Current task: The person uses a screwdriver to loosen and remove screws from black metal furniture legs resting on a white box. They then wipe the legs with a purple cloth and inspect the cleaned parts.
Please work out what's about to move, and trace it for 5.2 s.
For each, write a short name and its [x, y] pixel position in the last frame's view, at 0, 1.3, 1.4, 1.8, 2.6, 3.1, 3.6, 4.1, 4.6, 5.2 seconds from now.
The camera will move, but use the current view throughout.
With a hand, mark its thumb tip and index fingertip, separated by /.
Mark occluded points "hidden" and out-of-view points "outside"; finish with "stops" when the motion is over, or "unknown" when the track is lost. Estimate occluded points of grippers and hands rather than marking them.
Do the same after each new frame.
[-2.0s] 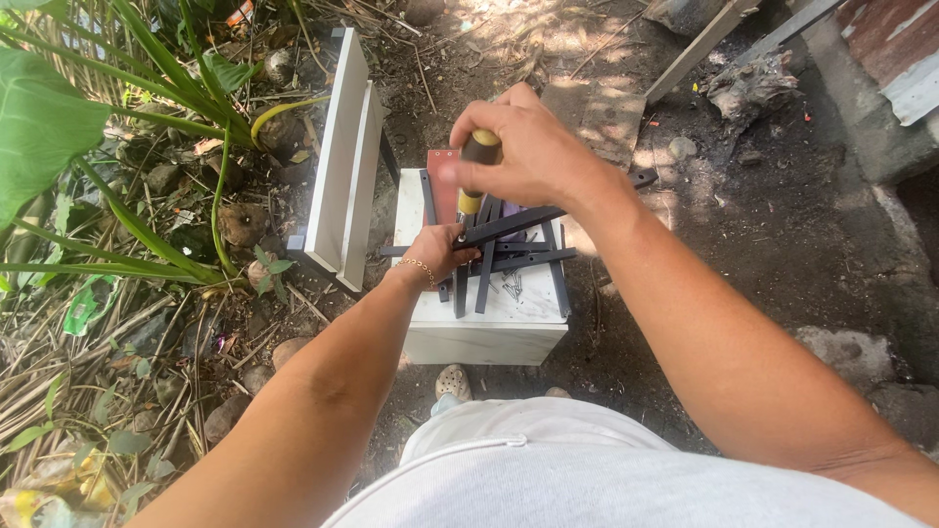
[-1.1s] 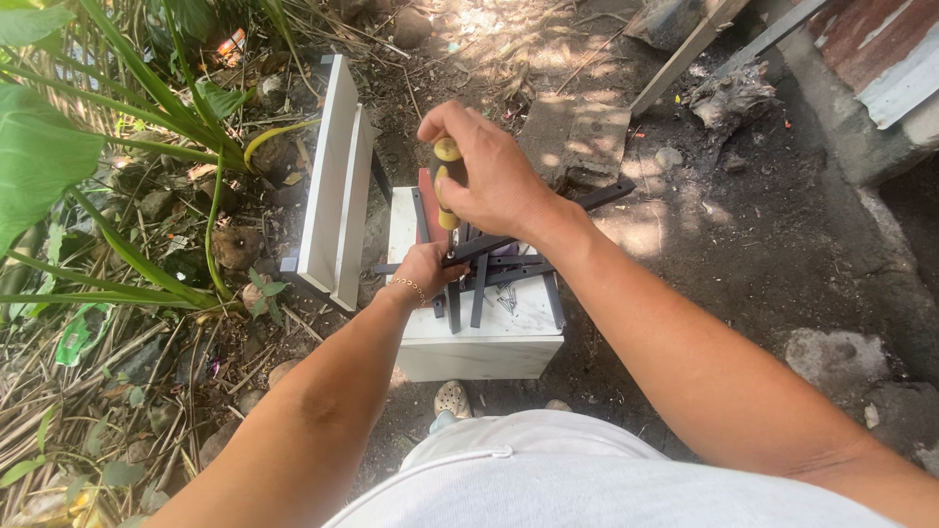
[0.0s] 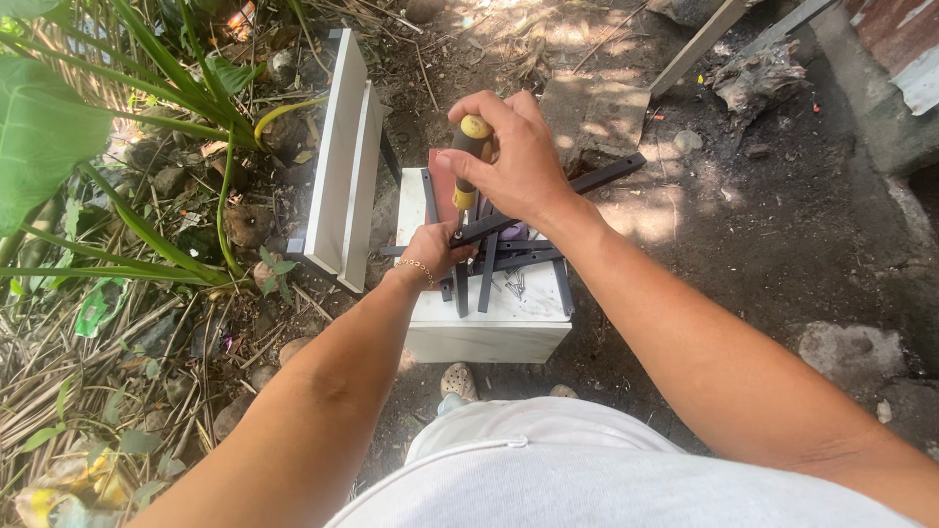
yellow and black screwdriver: [467, 172] [477, 239] [475, 241] [476, 241] [480, 239] [483, 238] [485, 239] [487, 239] [571, 233] [569, 339]
long black metal leg: [549, 198] [563, 215] [562, 215] [561, 212] [562, 212] [563, 211] [561, 212] [569, 220] [544, 217] [479, 171]
small metal screw: [458, 235] hidden hidden hidden hidden hidden hidden hidden hidden [562, 287]
left hand: [470, 254]/[464, 248] [479, 265]/[471, 253] [479, 266]/[474, 251] [484, 265]/[476, 252] [483, 267]/[472, 254] [484, 268]/[478, 251] [488, 267]/[477, 256] [494, 271]/[485, 255] [489, 265]/[478, 256] [440, 233]/[426, 239]
right hand: [442, 158]/[455, 117] [469, 250]/[479, 244] [477, 244]/[476, 242] [470, 249]/[482, 244] [469, 254]/[483, 245] [472, 259]/[487, 246] [475, 252]/[486, 245] [487, 249]/[487, 241] [542, 177]/[537, 174] [567, 284]/[566, 288]

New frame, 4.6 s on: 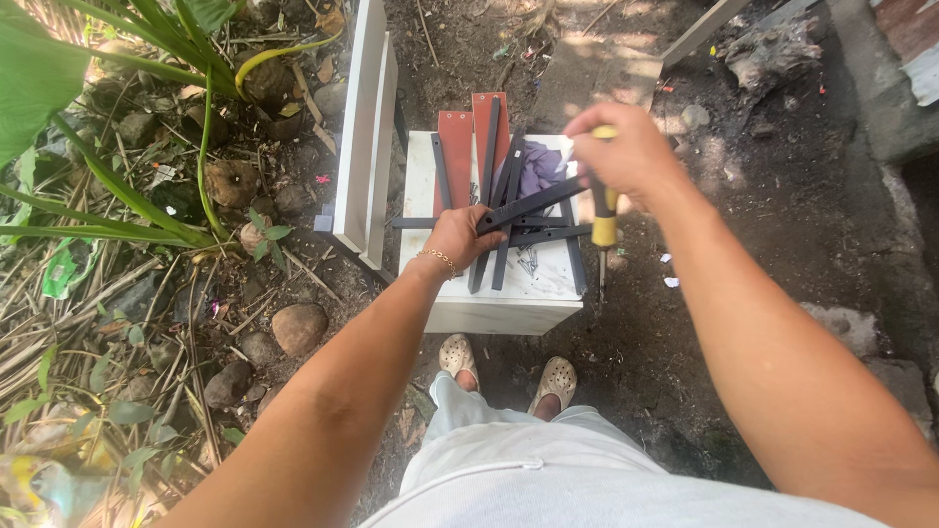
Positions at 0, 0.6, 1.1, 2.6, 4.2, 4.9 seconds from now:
yellow and black screwdriver: [605, 213] [570, 307] [531, 298] [539, 276] [527, 273] [527, 273]
long black metal leg: [565, 189] [497, 136] [469, 144] [457, 151] [483, 126] [545, 215]
short black metal bar: [481, 263] [456, 239] [445, 207] [434, 211] hidden [475, 192]
small metal screw: hidden [566, 259] [541, 263] hidden hidden hidden
left hand: [504, 239]/[492, 229] [453, 203]/[437, 208] [443, 187]/[427, 191] [434, 186]/[417, 192] [473, 143]/[466, 120] [476, 236]/[480, 203]
right hand: [574, 147]/[567, 143] [572, 256]/[571, 260] [548, 265]/[548, 268] [545, 304]/[538, 300] [496, 93]/[465, 102] [509, 211]/[503, 210]

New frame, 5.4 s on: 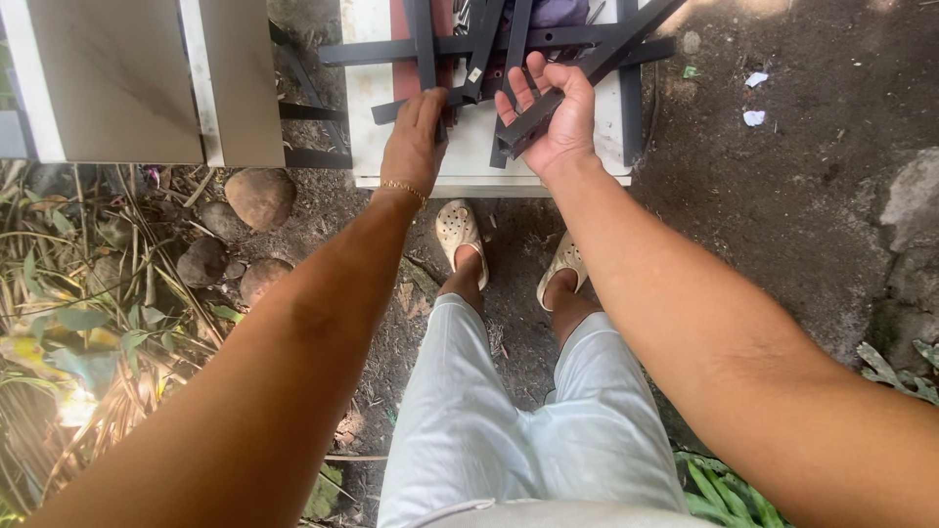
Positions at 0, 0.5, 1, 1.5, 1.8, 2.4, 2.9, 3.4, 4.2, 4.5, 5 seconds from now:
long black metal leg: [602, 62] [623, 64] [564, 29] [551, 19] [560, 11] outside outside outside outside outside outside
short black metal bar: [424, 51] [442, 54] [406, 35] stops
purple cloth: [555, 12] [555, 12] [555, 12] outside outside outside hidden hidden hidden hidden outside
left hand: [445, 145]/[446, 90] [461, 127]/[453, 88] [518, 67]/[531, 114] [507, 63]/[524, 113] [509, 70]/[526, 117] [473, 45]/[503, 94] [499, 26]/[541, 89] outside/[799, 52] outside [865, 259]/[870, 311] [799, 342]/[792, 386]
right hand: [553, 66]/[549, 65] [567, 63]/[556, 65] [649, 5]/[612, 25] outside outside outside unknown

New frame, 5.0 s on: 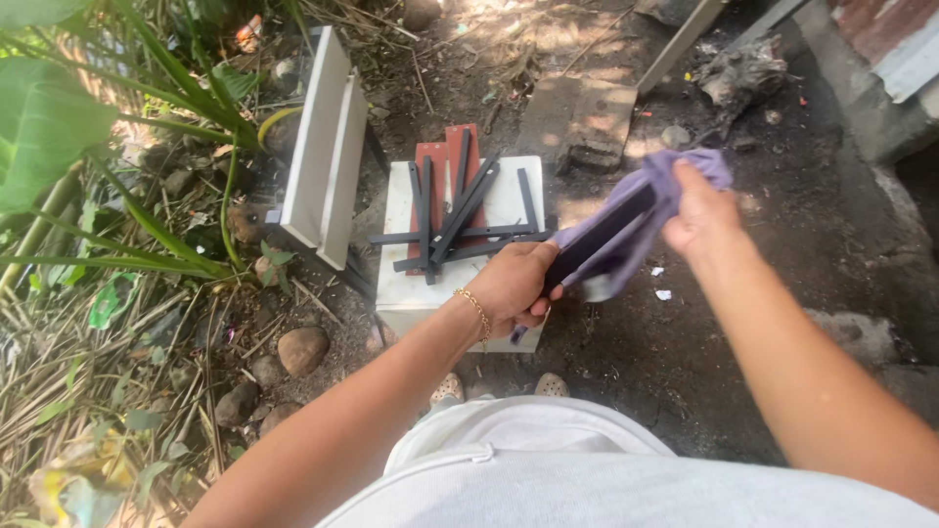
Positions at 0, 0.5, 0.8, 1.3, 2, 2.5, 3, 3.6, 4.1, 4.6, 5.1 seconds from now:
long black metal leg: [624, 214] [608, 177] [622, 189] [613, 220] [575, 224] [585, 216] [547, 206] [626, 204] [683, 198] [583, 180] [507, 144]
purple cloth: [643, 213] [610, 203] [563, 247] [634, 230] [585, 223] [604, 235] [660, 237] [574, 222] [588, 233] [540, 276] [511, 298]
left hand: [550, 243]/[561, 269] [546, 214]/[556, 240] [568, 216]/[556, 226] [518, 229]/[534, 244] [549, 210]/[549, 220] [552, 201]/[550, 205] [518, 202]/[515, 203] [544, 210]/[522, 207] [560, 220]/[551, 209] [553, 195]/[556, 227] [529, 165]/[533, 184]
right hand: [678, 156]/[677, 155] [629, 164]/[620, 162] [582, 197]/[582, 192] [649, 181]/[639, 178] [628, 190]/[624, 184] [649, 189]/[642, 183] [731, 198]/[713, 178] [645, 182]/[655, 184] [614, 189]/[612, 188] [564, 212]/[559, 216] [519, 218]/[513, 225]

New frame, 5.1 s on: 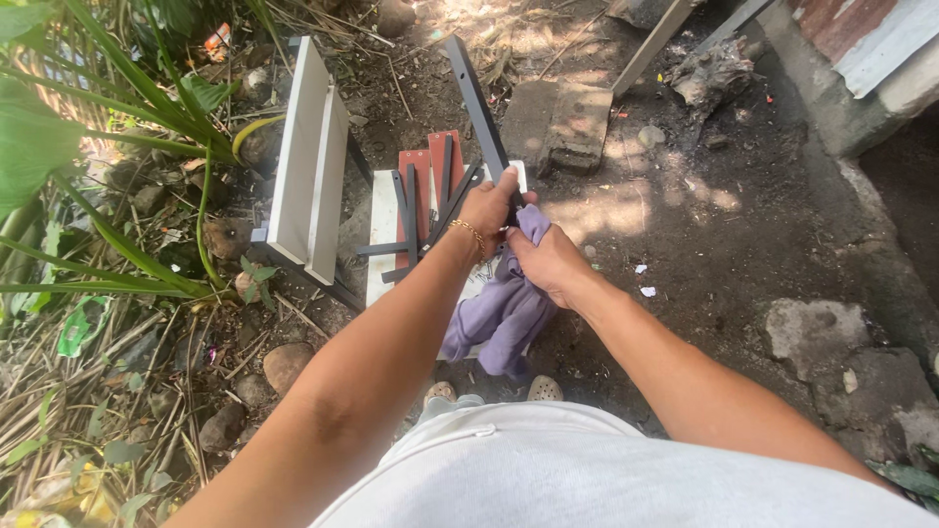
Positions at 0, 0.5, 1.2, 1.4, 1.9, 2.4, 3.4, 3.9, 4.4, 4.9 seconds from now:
long black metal leg: [494, 154] [470, 165] [486, 153] [470, 161] [501, 185] [479, 161] [539, 174] [568, 213] [557, 249] [550, 238]
purple cloth: [503, 305] [553, 297] [506, 262] [519, 271] [529, 225] [524, 268] [549, 302] [549, 264] [617, 234] [627, 265]
left hand: [516, 173]/[520, 192] [507, 180]/[521, 207] [495, 164]/[512, 175] [498, 169]/[513, 176] [489, 158]/[506, 166] [485, 152]/[499, 162] [540, 197]/[544, 209] [555, 231]/[537, 261] [494, 299]/[488, 288] [457, 243]/[445, 234]
right hand: [509, 226]/[502, 233] [518, 231]/[538, 228] [506, 231]/[503, 198] [512, 221]/[521, 207] [521, 205]/[550, 177] [532, 200]/[529, 199] [550, 210]/[559, 238] [569, 194]/[559, 206] [663, 171]/[665, 165] [702, 211]/[698, 208]

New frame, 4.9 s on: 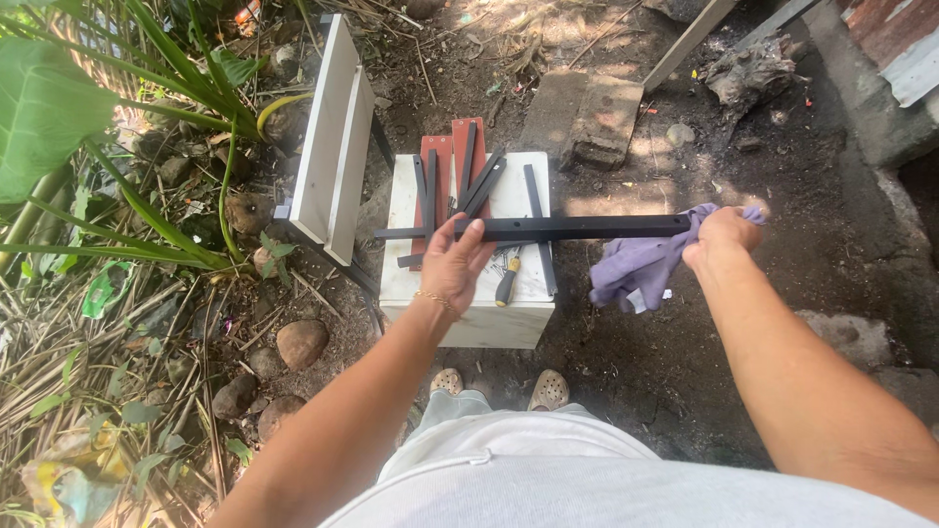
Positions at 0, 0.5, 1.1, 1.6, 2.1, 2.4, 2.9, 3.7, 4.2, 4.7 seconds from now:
long black metal leg: [572, 227] [570, 225] [565, 233] [594, 203] [588, 205] [592, 215] [608, 194] [545, 188] [527, 189] [545, 156]
purple cloth: [648, 260] [640, 258] [614, 291] [634, 281] [620, 294] [655, 272] [599, 260] [666, 259] [581, 253] [603, 307]
left hand: [478, 226]/[466, 217] [500, 207]/[494, 210] [508, 194]/[487, 203] [586, 165]/[551, 174] [558, 166]/[532, 173] [518, 182]/[507, 185] [506, 176]/[492, 170] [479, 174]/[473, 164] [521, 187]/[516, 164] [547, 161]/[527, 147]
right hand: [732, 209]/[728, 206] [740, 214]/[727, 214] [690, 239]/[687, 236] [681, 242]/[676, 240] [727, 236]/[710, 249] [760, 242]/[725, 251] [711, 178]/[676, 188] [698, 180]/[692, 178] [567, 228]/[574, 193] [592, 193]/[562, 222]

